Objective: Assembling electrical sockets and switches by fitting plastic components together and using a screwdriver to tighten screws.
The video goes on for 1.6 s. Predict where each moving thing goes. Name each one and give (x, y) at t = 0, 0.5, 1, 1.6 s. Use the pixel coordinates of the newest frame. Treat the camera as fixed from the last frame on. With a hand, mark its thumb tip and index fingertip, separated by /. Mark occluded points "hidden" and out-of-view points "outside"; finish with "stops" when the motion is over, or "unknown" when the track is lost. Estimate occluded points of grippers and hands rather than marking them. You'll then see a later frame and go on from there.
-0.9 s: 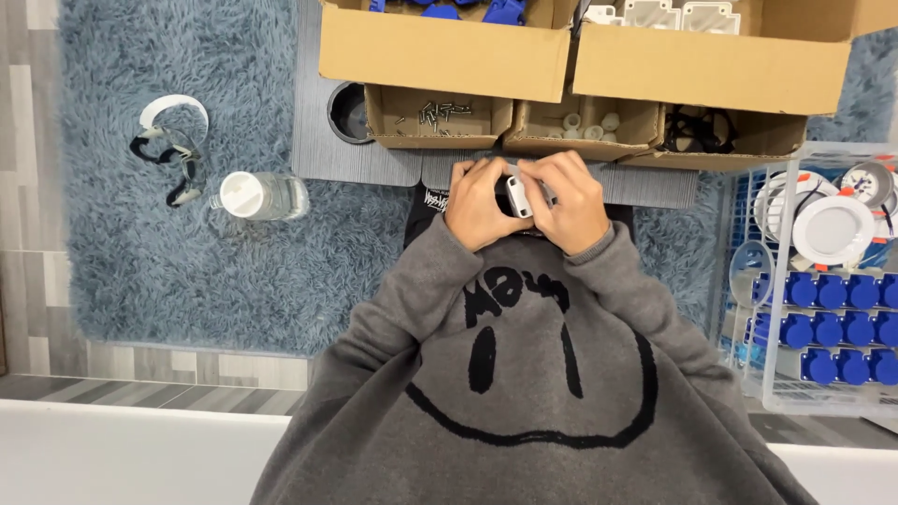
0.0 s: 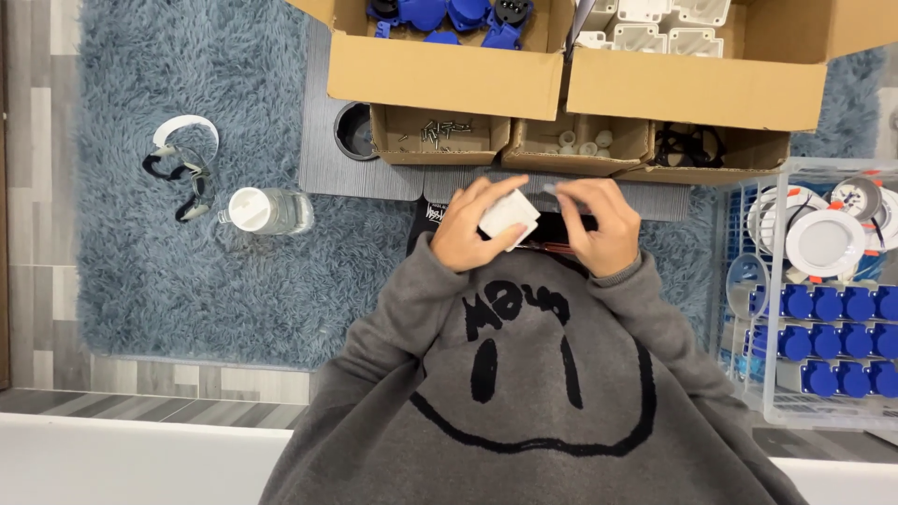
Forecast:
white plastic socket housing: (508, 217) (516, 221) (543, 228) (543, 223)
left hand: (522, 229)/(523, 178) (523, 249)/(508, 185) (540, 260)/(537, 185) (539, 253)/(537, 182)
right hand: (564, 194)/(557, 188) (553, 220)/(550, 201) (544, 261)/(562, 198) (540, 252)/(564, 186)

